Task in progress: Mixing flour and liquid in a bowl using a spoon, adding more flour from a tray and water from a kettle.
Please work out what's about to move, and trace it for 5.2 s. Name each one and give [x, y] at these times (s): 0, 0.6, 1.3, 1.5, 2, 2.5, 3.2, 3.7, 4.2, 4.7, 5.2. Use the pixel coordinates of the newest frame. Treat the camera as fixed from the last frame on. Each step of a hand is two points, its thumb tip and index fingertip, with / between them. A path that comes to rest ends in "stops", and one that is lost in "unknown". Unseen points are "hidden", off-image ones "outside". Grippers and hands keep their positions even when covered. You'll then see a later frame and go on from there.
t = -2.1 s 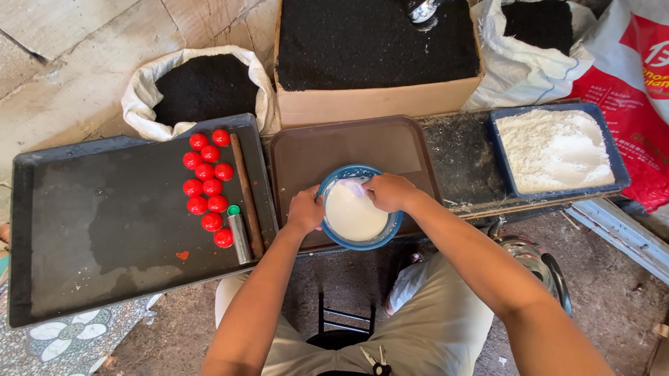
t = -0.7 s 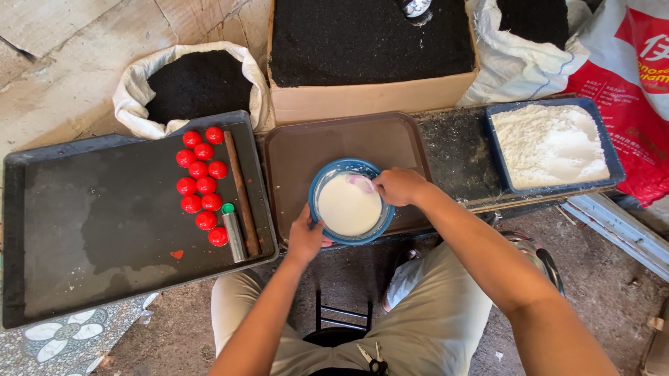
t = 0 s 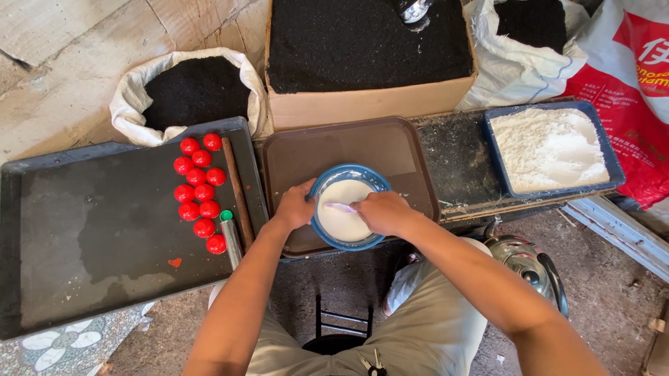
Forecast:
blue plastic mixing bowl: [351, 207] [350, 206] [340, 200] [339, 203] [338, 211] [342, 210] [342, 212] [342, 210] [343, 210] [349, 209] [343, 212]
light purple plastic spoon: [344, 208] [355, 179] [338, 182] [333, 185] [343, 206] [366, 193] [336, 194] [332, 206] [372, 194] [360, 191] [344, 201]
left hand: [317, 199]/[320, 179] [323, 229]/[307, 211] [299, 196]/[305, 175] [299, 195]/[308, 170] [308, 195]/[318, 170] [307, 224]/[288, 208] [304, 196]/[311, 180] [317, 181]/[325, 167] [316, 232]/[297, 219] [314, 207]/[320, 182] [320, 183]/[335, 166]
right hand: [360, 213]/[358, 214] [372, 188]/[374, 191] [354, 188]/[347, 185] [349, 191]/[343, 191] [367, 217]/[362, 218] [384, 206]/[386, 211] [353, 198]/[349, 201] [352, 212]/[348, 214] [387, 207]/[389, 215] [374, 197]/[376, 202] [358, 207]/[358, 212]

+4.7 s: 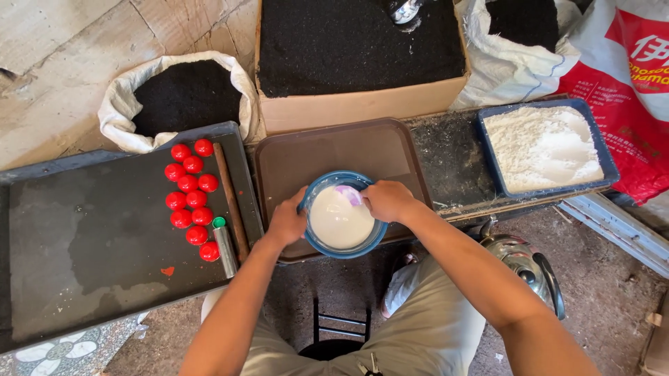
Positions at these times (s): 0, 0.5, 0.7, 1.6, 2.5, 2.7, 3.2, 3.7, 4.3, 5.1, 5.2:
light purple plastic spoon: [353, 195] [338, 206] [329, 211] [352, 194] [341, 219] [357, 195] [366, 217] [339, 233] [354, 190] [336, 221] [335, 224]
left hand: [307, 212]/[313, 188] [313, 188]/[328, 171] [316, 186]/[336, 169] [299, 226]/[290, 207] [308, 189]/[312, 172] [299, 206]/[291, 192] [303, 224]/[299, 209] [303, 240]/[293, 229] [297, 230]/[286, 218] [304, 226]/[293, 207] [300, 227]/[292, 210]
right hand: [368, 202]/[370, 207] [351, 212]/[352, 217] [343, 219]/[343, 222] [367, 203]/[372, 207] [363, 224]/[367, 227] [377, 204]/[380, 206] [381, 219]/[385, 223] [345, 237]/[350, 245] [375, 203]/[378, 206] [346, 227]/[348, 230] [346, 231]/[348, 234]

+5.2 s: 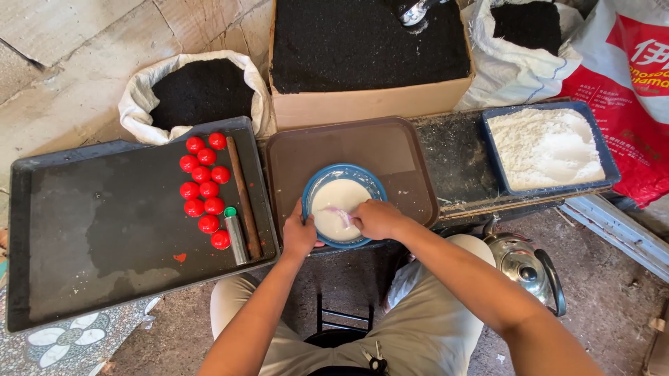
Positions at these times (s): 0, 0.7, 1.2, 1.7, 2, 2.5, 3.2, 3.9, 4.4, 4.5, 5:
light purple plastic spoon: [343, 215] [368, 196] [346, 215] [360, 190] [369, 206] [340, 210] [354, 208] [370, 199] [339, 205] [339, 194] [365, 186]
right hand: [353, 222]/[355, 225] [386, 205]/[391, 214] [354, 226]/[356, 231] [379, 199]/[382, 204] [384, 210]/[390, 215] [349, 216]/[353, 223] [364, 216]/[370, 222] [388, 207]/[392, 213] [352, 213]/[355, 217] [359, 208]/[362, 210] [385, 201]/[388, 202]

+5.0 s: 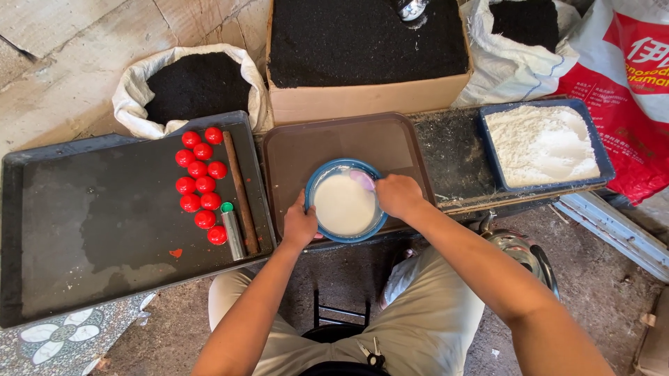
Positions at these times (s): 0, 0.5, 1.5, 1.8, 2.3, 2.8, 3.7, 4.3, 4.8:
blue plastic mixing bowl: [346, 201] [348, 201] [346, 201] [347, 202] [348, 202] [357, 194] [383, 194] [427, 160] [463, 152]
light purple plastic spoon: [365, 182] [338, 210] [354, 189] [361, 195] [363, 197] [374, 179] [399, 186] [488, 154] [569, 122]
left hand: [315, 208]/[306, 190] [313, 207]/[305, 192] [311, 206]/[305, 192] [312, 206]/[305, 192] [320, 209]/[313, 199] [329, 205]/[320, 191] [358, 202]/[345, 187] [392, 168]/[379, 157] [428, 155]/[414, 147]
right hand: [385, 197]/[388, 198] [354, 215]/[352, 218] [369, 197]/[368, 199] [380, 206]/[382, 207] [382, 207]/[382, 207] [395, 192]/[390, 189] [418, 201]/[412, 197] [511, 170]/[497, 173] [574, 138]/[567, 140]

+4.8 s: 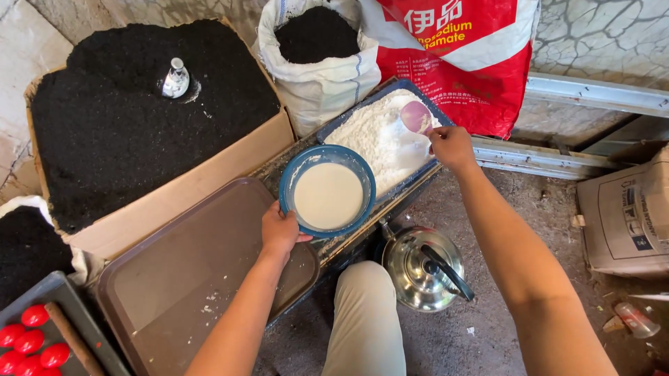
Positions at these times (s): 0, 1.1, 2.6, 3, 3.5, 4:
blue plastic mixing bowl: [327, 191] [335, 185] [342, 186] [343, 188] [343, 191] [340, 195]
light purple plastic spoon: [419, 120] [425, 123] [423, 137] stops
left hand: [289, 211]/[281, 203] [299, 200]/[293, 192] [306, 198]/[299, 191] [307, 200]/[300, 193] [306, 204]/[298, 196] [304, 210]/[297, 201]
right hand: [429, 133]/[426, 136] [430, 135]/[429, 134] [433, 147]/[431, 152] stops

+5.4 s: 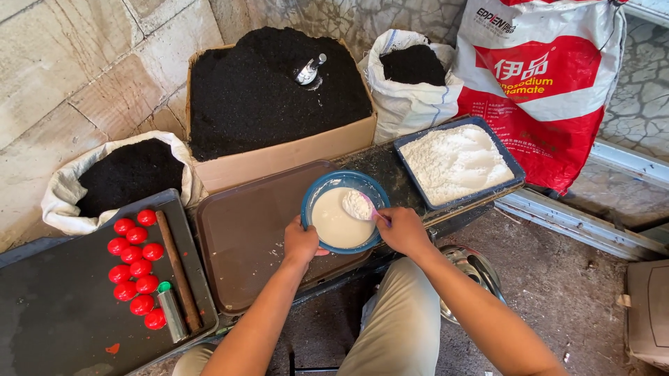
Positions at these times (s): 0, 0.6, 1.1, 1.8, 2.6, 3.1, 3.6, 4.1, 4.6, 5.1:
blue plastic mixing bowl: [346, 212] [345, 215] [341, 216] [333, 219] [322, 230] [306, 242] stops
light purple plastic spoon: [363, 208] [364, 207] [364, 207] [358, 207] [336, 224] [332, 234] [309, 248] [313, 244] [317, 237] [309, 236]
left hand: [319, 227]/[309, 215] [312, 229]/[305, 219] [315, 231]/[305, 220] [301, 234]/[293, 224] [294, 244]/[287, 234] [278, 257]/[272, 246] [275, 255]/[270, 245] [277, 255]/[272, 245] [276, 251]/[271, 242] [273, 254]/[267, 242]
right hand: [377, 219]/[375, 216] [378, 219]/[376, 217] [379, 220]/[377, 217] [374, 221]/[372, 220] [351, 235]/[352, 232] [344, 243]/[350, 247] [323, 255]/[326, 254] [329, 251]/[332, 252] [331, 247]/[336, 248] [325, 242]/[330, 245]

